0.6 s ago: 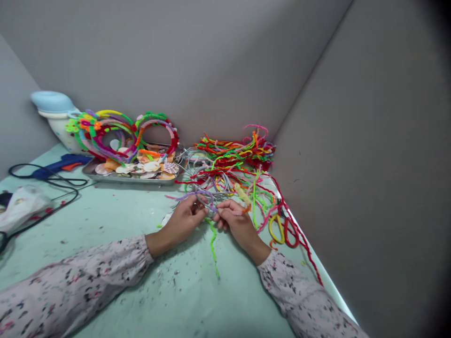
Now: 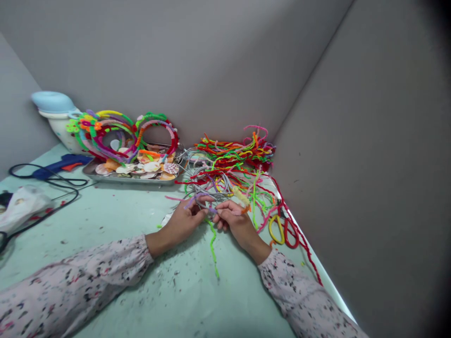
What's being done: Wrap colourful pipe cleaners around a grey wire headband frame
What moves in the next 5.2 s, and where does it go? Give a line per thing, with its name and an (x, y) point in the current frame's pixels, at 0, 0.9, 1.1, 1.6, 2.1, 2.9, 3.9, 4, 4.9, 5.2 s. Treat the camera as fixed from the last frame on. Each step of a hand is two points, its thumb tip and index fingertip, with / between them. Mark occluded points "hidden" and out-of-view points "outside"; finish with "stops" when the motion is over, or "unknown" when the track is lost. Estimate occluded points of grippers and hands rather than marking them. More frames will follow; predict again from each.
left hand: (209, 210)/(212, 200) (206, 206)/(203, 184) (205, 205)/(203, 194) (210, 212)/(215, 209) (210, 209)/(214, 207) (210, 208)/(213, 206) (210, 207)/(212, 208) (209, 207)/(211, 208) (210, 209)/(212, 212) (210, 211)/(210, 214)

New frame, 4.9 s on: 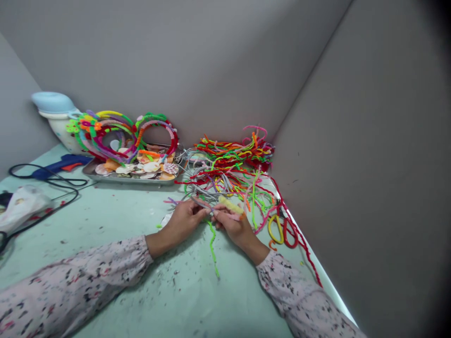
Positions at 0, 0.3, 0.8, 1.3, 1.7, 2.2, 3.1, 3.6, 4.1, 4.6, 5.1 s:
wire headband partly wrapped in yellow, orange and pink: (225, 213) (224, 214) (222, 218) (221, 222) (225, 209) (231, 204) (230, 208) stops
purple pipe cleaner: (195, 201) (194, 201) (195, 202) (195, 201) (199, 194) (198, 195) (193, 216) (202, 210) (206, 210) (213, 199) (214, 200)
left hand: (210, 209)/(211, 212) (209, 211)/(209, 214) (210, 210)/(209, 212) (208, 209)/(207, 212) (208, 208)/(208, 202) (207, 209)/(212, 208) (212, 212)/(217, 211) (212, 213)/(218, 213) stops
right hand: (216, 212)/(214, 213) (216, 215)/(213, 214) (215, 215)/(211, 211) (214, 216)/(209, 213) (222, 206)/(218, 205) (224, 205)/(221, 204) (220, 210)/(220, 214) stops

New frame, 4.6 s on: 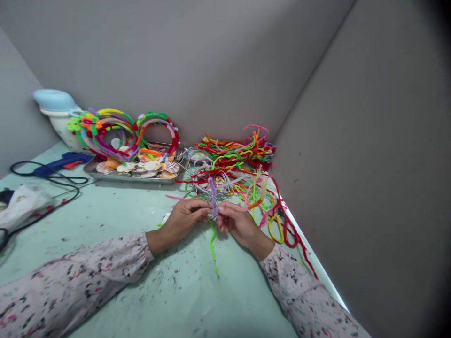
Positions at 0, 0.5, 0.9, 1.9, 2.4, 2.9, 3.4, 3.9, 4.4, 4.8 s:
wire headband partly wrapped in yellow, orange and pink: (230, 207) (230, 208) (228, 208) (225, 215) stops
purple pipe cleaner: (214, 198) (214, 199) (217, 193) (213, 197) (212, 197) (211, 196) (209, 197) (207, 198) (207, 198) (203, 198)
left hand: (211, 210)/(214, 214) (211, 210)/(216, 212) (211, 208)/(213, 211) (210, 207)/(206, 213) (209, 208)/(208, 209) (208, 208)/(208, 209) (206, 209)/(208, 211) (206, 211)/(204, 218) stops
right hand: (219, 208)/(218, 213) (219, 208)/(218, 213) (218, 208)/(216, 214) (211, 211)/(209, 217) (211, 213)/(210, 223) (211, 213)/(209, 221) (212, 213)/(209, 222) (212, 214)/(209, 223) stops

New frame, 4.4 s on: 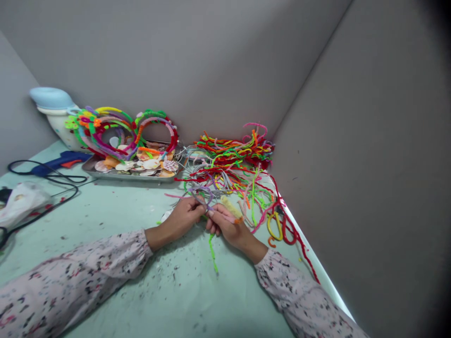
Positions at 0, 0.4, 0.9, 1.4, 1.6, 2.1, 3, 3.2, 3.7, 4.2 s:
purple pipe cleaner: (206, 196) (202, 195) (204, 196) (197, 192) (201, 192) (210, 186) (199, 199) (195, 198) (190, 196) (187, 198)
left hand: (205, 208)/(203, 216) (203, 209)/(200, 217) (205, 208)/(202, 216) (204, 208)/(199, 213) (204, 208)/(199, 214) (207, 208)/(208, 202) stops

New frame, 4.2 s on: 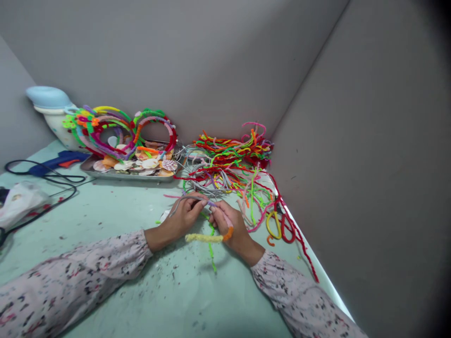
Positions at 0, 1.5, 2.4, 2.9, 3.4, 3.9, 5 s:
wire headband partly wrapped in yellow, orange and pink: (222, 216) (220, 217) (241, 200) (230, 203) (229, 203) stops
purple pipe cleaner: (186, 197) (189, 196) (205, 192) (191, 208) (190, 212) (192, 215) (204, 190)
left hand: (206, 201)/(207, 202) (206, 203)/(206, 206) (210, 209)/(214, 211) (210, 206)/(210, 211) (210, 206)/(212, 209) (210, 207)/(212, 209) (209, 206)/(208, 209)
right hand: (214, 209)/(209, 214) (214, 211)/(207, 205) (229, 196)/(230, 193) (217, 206)/(217, 202) (219, 207)/(217, 205) (218, 208)/(218, 208) (215, 207)/(215, 207)

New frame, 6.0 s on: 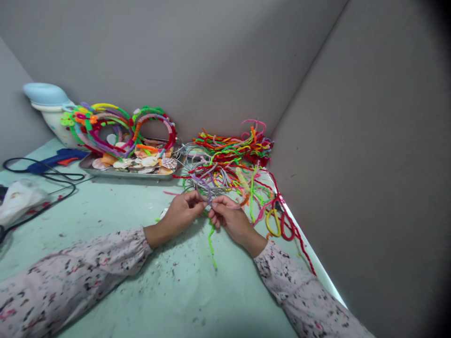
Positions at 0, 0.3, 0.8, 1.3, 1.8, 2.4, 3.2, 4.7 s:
wire headband partly wrapped in yellow, orange and pink: (225, 206) (224, 206) (224, 205) (223, 207) (222, 208) (221, 208) (220, 212) (218, 217)
purple pipe cleaner: (205, 189) (204, 189) (204, 188) (202, 189) (199, 189) (197, 192) (191, 192) (190, 193)

